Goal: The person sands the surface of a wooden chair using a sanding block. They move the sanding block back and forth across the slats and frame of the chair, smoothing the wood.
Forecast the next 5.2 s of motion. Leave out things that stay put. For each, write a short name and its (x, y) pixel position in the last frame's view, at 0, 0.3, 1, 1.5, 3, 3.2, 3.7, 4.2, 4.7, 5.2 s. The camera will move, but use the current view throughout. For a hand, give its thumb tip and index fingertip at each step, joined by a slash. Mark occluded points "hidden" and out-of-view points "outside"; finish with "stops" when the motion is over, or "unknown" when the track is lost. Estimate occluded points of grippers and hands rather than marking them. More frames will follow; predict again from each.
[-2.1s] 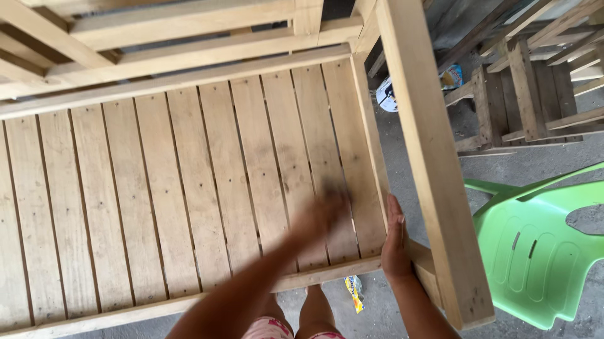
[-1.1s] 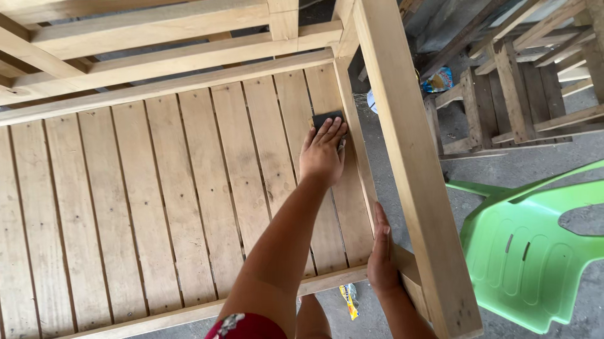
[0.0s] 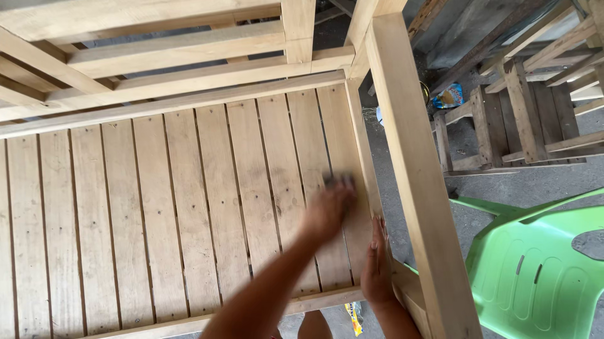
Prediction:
black sanding block: (339, 184) (321, 163) (322, 188) (307, 231) (309, 169) (318, 231) (310, 224) (306, 197) (307, 177) (309, 181)
left hand: (345, 210)/(349, 196) (330, 187)/(333, 160) (330, 210)/(335, 187) (288, 221)/(294, 220) (235, 185)/(215, 164) (235, 185)/(214, 163) (234, 187)/(214, 164) (234, 186)/(214, 163) stops
right hand: (373, 243)/(376, 218) (372, 240)/(377, 216) (369, 235)/(382, 212) (322, 231)/(312, 221) (299, 192)/(294, 168) (308, 254)/(301, 229) (302, 250)/(296, 225) (299, 221)/(293, 198) (302, 202)/(294, 182) (307, 209)/(296, 188)

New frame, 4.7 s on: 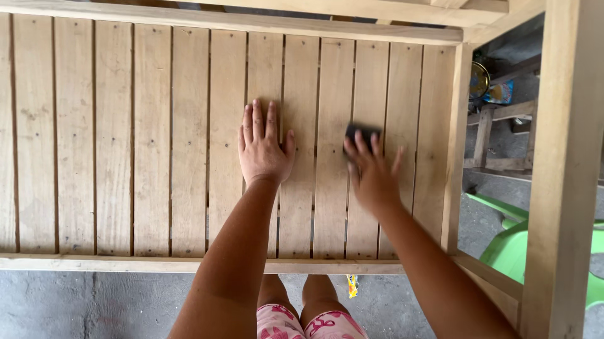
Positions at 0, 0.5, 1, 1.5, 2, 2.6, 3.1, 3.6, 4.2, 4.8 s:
black sanding block: (362, 141) (363, 146) (360, 159) (359, 194) (362, 198) (361, 228) (356, 143) (326, 118) (327, 113) (324, 134)
right hand: (350, 166)/(346, 144) (352, 174)/(347, 150) (351, 184)/(344, 161) (350, 216)/(344, 192) (350, 220)/(347, 195) (350, 250)/(344, 225) (342, 170)/(337, 145) (319, 150)/(311, 125) (317, 142)/(310, 117) (314, 160)/(309, 134)

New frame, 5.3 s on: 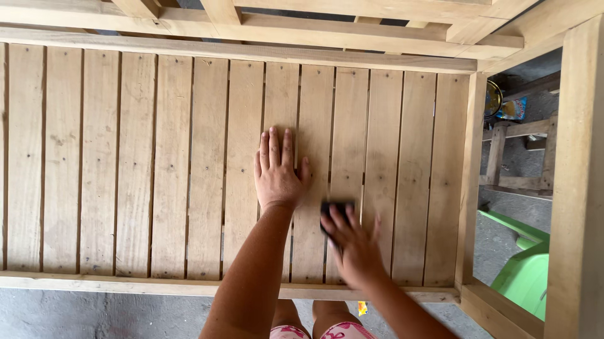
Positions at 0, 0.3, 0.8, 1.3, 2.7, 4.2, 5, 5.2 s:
black sanding block: (337, 218) (345, 115) (341, 221) (347, 94) (343, 108) (341, 231) (327, 239) (325, 221)
left hand: (302, 157)/(284, 128) (301, 158)/(282, 130) (303, 161)/(285, 133) (302, 166)/(284, 138) (296, 165)/(278, 136) (302, 158)/(284, 129) (296, 153)/(288, 128) (264, 151)/(255, 122)
right hand: (330, 240)/(322, 216) (332, 141)/(329, 117) (323, 247)/(331, 209) (323, 110)/(334, 82) (325, 129)/(326, 102) (324, 255)/(325, 225) (313, 266)/(311, 236) (303, 245)/(307, 215)

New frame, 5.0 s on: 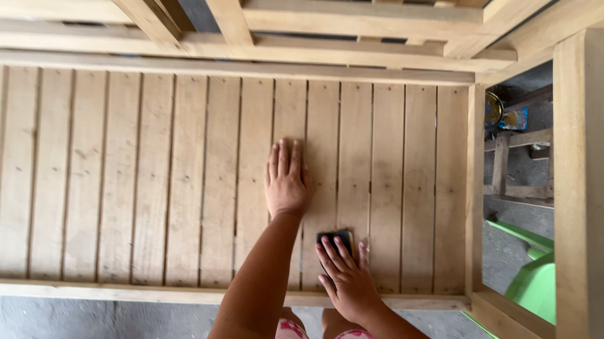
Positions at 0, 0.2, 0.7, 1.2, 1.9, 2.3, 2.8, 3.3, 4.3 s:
black sanding block: (335, 249) (333, 231) (321, 202) (337, 115) (334, 124) (331, 149) (326, 213) (330, 163) (331, 205)
left hand: (303, 165)/(295, 141) (273, 163)/(264, 135) (259, 168)/(248, 139) (259, 170)/(248, 140) (259, 170)/(247, 140) (258, 169)/(246, 140) (258, 170)/(248, 142) (255, 170)/(245, 142) (254, 164)/(243, 136)
right hand: (322, 277)/(320, 245) (311, 255)/(315, 224) (299, 220)/(307, 190) (312, 132)/(322, 106) (310, 146)/(319, 117) (309, 169)/(317, 139) (303, 233)/(310, 201) (308, 187)/(316, 156) (303, 224)/(315, 194)

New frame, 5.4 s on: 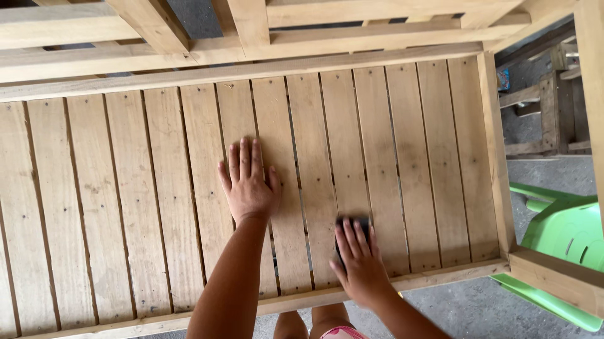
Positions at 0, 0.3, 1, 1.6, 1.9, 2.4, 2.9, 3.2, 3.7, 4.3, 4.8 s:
black sanding block: (353, 234) (342, 148) (343, 132) (348, 187) (344, 138) (342, 143) (320, 214) (306, 123) (334, 215) (306, 221) (291, 156)
left hand: (269, 167)/(252, 140) (270, 170)/(253, 142) (271, 172)/(254, 144) (270, 170)/(253, 142) (269, 168)/(252, 140) (268, 167)/(251, 140) (272, 168)/(254, 141) (272, 171)/(255, 143) (326, 228)/(322, 213) (336, 232)/(335, 203) (300, 159)/(307, 120)
right hand: (329, 255)/(338, 220) (316, 169)/(326, 136) (318, 151)/(326, 119) (329, 210)/(332, 177) (319, 163)/(328, 131) (318, 171)/(328, 139) (306, 247)/(304, 212) (285, 154)/(287, 121) (331, 221)/(329, 218) (359, 156)/(377, 126) (357, 160)/(373, 131)

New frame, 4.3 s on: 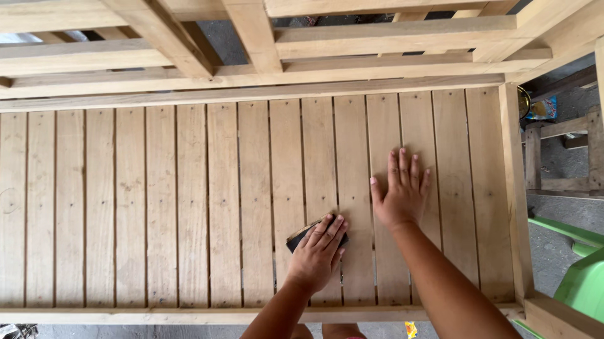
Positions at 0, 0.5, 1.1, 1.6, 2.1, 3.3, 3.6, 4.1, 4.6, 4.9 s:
black sanding block: (315, 236) (307, 172) (306, 151) (306, 151) (309, 211) (310, 220) (302, 139) (308, 207) (307, 244) (300, 174)
left hand: (343, 251)/(345, 223) (315, 175)/(325, 139) (328, 146)/(328, 122) (329, 139)/(328, 119) (328, 214)/(334, 184) (324, 210)/(337, 184) (326, 132)/(327, 111) (338, 204)/(334, 173) (323, 243)/(330, 212) (326, 173)/(329, 146)
right hand: (374, 178)/(394, 149) (371, 182)/(390, 154) (371, 182)/(391, 154) (370, 184)/(391, 155) (368, 185)/(390, 155) (367, 185)/(389, 156) (368, 185)/(390, 156) (366, 185)/(388, 156) (367, 183)/(388, 154) (367, 189)/(377, 162)

